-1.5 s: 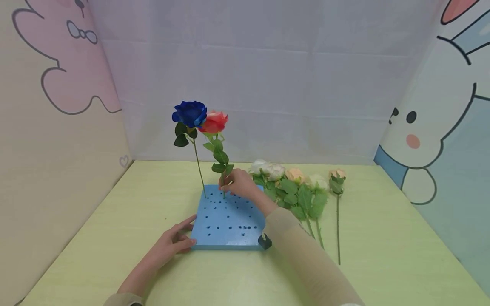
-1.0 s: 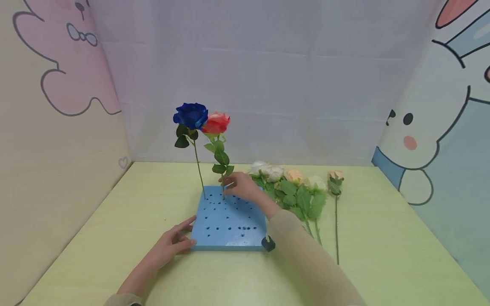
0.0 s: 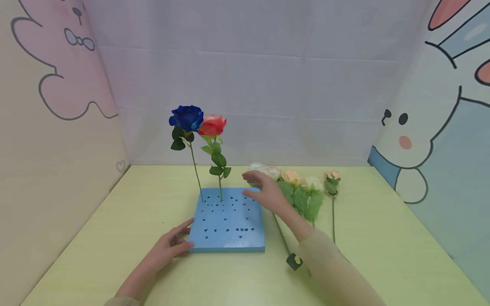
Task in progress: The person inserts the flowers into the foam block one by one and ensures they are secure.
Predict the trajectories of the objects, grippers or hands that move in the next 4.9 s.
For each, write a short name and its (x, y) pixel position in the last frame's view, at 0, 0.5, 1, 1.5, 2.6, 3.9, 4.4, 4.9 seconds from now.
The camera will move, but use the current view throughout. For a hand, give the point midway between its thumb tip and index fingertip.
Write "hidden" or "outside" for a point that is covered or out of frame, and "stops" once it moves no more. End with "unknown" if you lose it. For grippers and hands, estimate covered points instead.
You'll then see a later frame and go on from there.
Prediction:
peach rose with dark stem: (333, 206) (333, 206) (333, 206) (333, 206) (333, 206) (332, 205) (334, 191) (329, 178)
right hand: (241, 184) (259, 189) (281, 195) (302, 198) (330, 207) (330, 210) (331, 201) (328, 191)

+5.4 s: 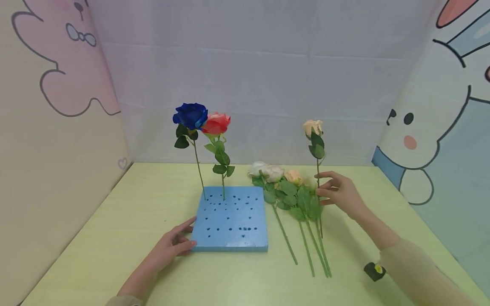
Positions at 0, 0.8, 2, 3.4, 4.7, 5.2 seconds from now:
peach rose with dark stem: (318, 165) (278, 149) (242, 139) (235, 145) stops
right hand: (315, 183) (275, 172) (236, 161) (233, 170) (234, 172) (235, 174)

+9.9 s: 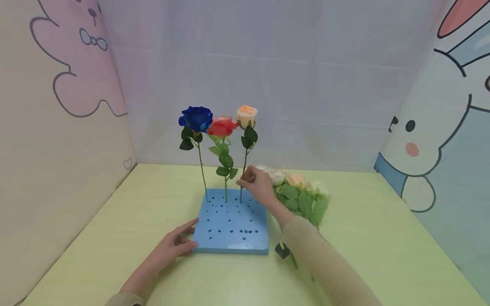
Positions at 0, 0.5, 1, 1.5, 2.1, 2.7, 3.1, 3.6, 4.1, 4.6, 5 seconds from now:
right hand: (239, 181) (238, 180) (236, 182) (235, 182) (236, 181) (240, 181) (252, 180) (273, 188) (299, 195) (312, 202) (316, 212)

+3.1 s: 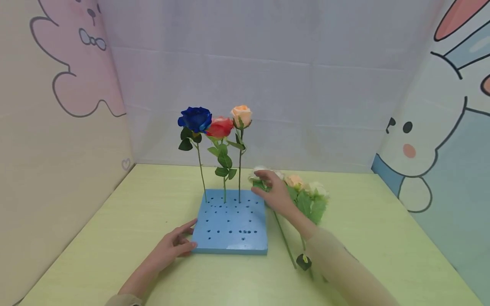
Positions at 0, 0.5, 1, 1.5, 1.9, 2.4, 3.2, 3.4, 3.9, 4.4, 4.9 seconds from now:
cream rose with green stem: (316, 214) (316, 214) (316, 214) (316, 214) (316, 214) (316, 214) (328, 219) (331, 218) (334, 200) (318, 166) (292, 150)
right hand: (252, 181) (272, 188) (298, 195) (311, 203) (315, 212) (317, 223) (331, 228) (334, 227) (333, 208) (316, 180) (288, 169)

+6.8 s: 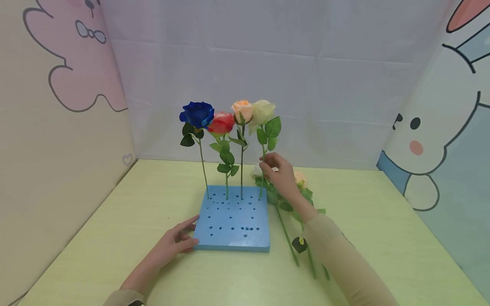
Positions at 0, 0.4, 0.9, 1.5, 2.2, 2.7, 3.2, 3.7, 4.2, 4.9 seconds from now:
right hand: (259, 162) (263, 163) (261, 164) (258, 169) stops

